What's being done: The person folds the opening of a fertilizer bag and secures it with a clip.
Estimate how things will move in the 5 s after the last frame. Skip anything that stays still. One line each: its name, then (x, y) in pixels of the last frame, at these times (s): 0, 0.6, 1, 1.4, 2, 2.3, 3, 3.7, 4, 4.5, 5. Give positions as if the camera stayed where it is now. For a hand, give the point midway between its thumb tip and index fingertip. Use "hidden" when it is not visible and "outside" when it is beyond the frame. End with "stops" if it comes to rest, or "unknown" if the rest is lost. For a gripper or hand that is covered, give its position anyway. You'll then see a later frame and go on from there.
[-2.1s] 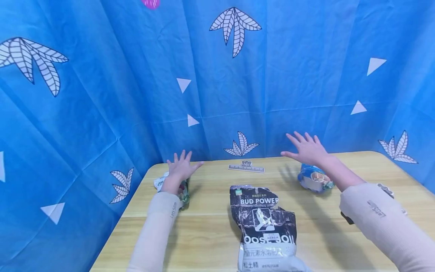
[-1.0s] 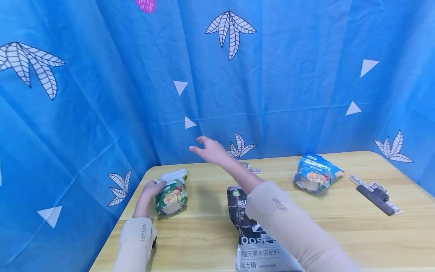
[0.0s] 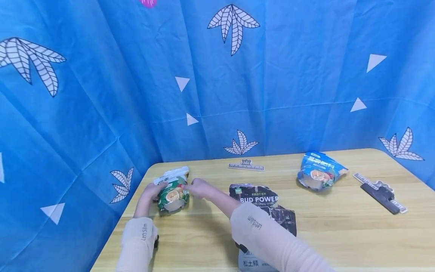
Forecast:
green and white fertilizer bag: (173, 190) (173, 191) (178, 190) (180, 191) (183, 188) (186, 183) (188, 175) (184, 181) (182, 186) stops
left hand: (157, 187) (157, 187) (163, 187) (167, 187) (169, 185) (174, 181) (174, 172) (170, 172) (165, 174) (162, 174) (162, 173)
right hand: (183, 188) (184, 192) (186, 192) (186, 193) (187, 194) (189, 193) (195, 184) (190, 173) (188, 176) (188, 176) (187, 173)

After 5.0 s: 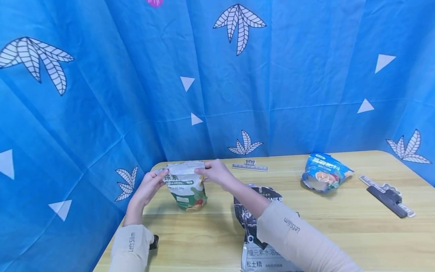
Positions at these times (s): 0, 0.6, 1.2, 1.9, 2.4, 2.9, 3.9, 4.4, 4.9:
left hand: (166, 172) (167, 171) (167, 171) (167, 170) (167, 170) (167, 170) (181, 174) (180, 175) (180, 179)
right hand: (192, 172) (193, 172) (193, 172) (193, 172) (194, 171) (185, 170) (186, 173) (186, 174) (183, 179)

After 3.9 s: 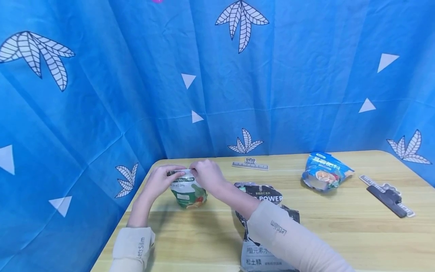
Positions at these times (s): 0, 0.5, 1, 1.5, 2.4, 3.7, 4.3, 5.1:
right hand: (187, 170) (187, 172) (184, 176) (186, 175) (187, 175) (193, 177) stops

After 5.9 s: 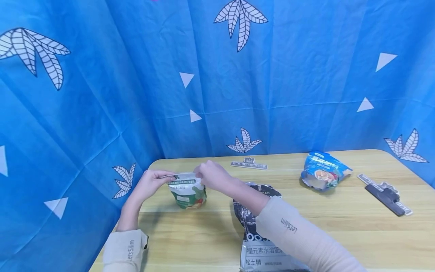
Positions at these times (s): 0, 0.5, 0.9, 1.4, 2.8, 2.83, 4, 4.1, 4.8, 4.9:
left hand: (172, 178) (181, 179) (180, 181) (181, 181) (182, 179) (182, 179) (181, 174) stops
right hand: (195, 178) (188, 180) (187, 179) (187, 179) (186, 177) (186, 177) (189, 176) (189, 176) stops

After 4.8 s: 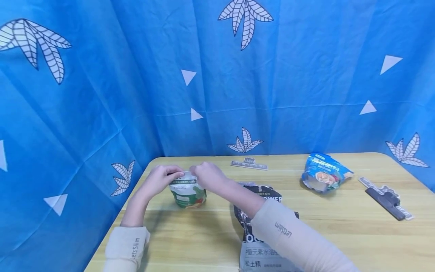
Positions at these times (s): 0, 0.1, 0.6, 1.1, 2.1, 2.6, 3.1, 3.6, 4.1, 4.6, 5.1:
white piano-key patterned clip: (249, 164) (249, 164) (249, 164) (249, 164) (249, 164) (248, 164) (262, 170) (261, 170) (261, 171) (258, 168) (226, 145)
right hand: (193, 175) (193, 176) (193, 177) (191, 175) (244, 157) (259, 165) (267, 168) (262, 167) (258, 169) (255, 166) (229, 144)

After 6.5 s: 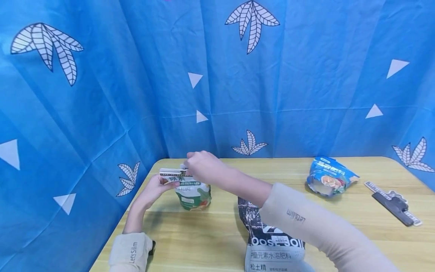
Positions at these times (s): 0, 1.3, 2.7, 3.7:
right hand: (182, 171) (181, 172) (200, 187) (197, 193)

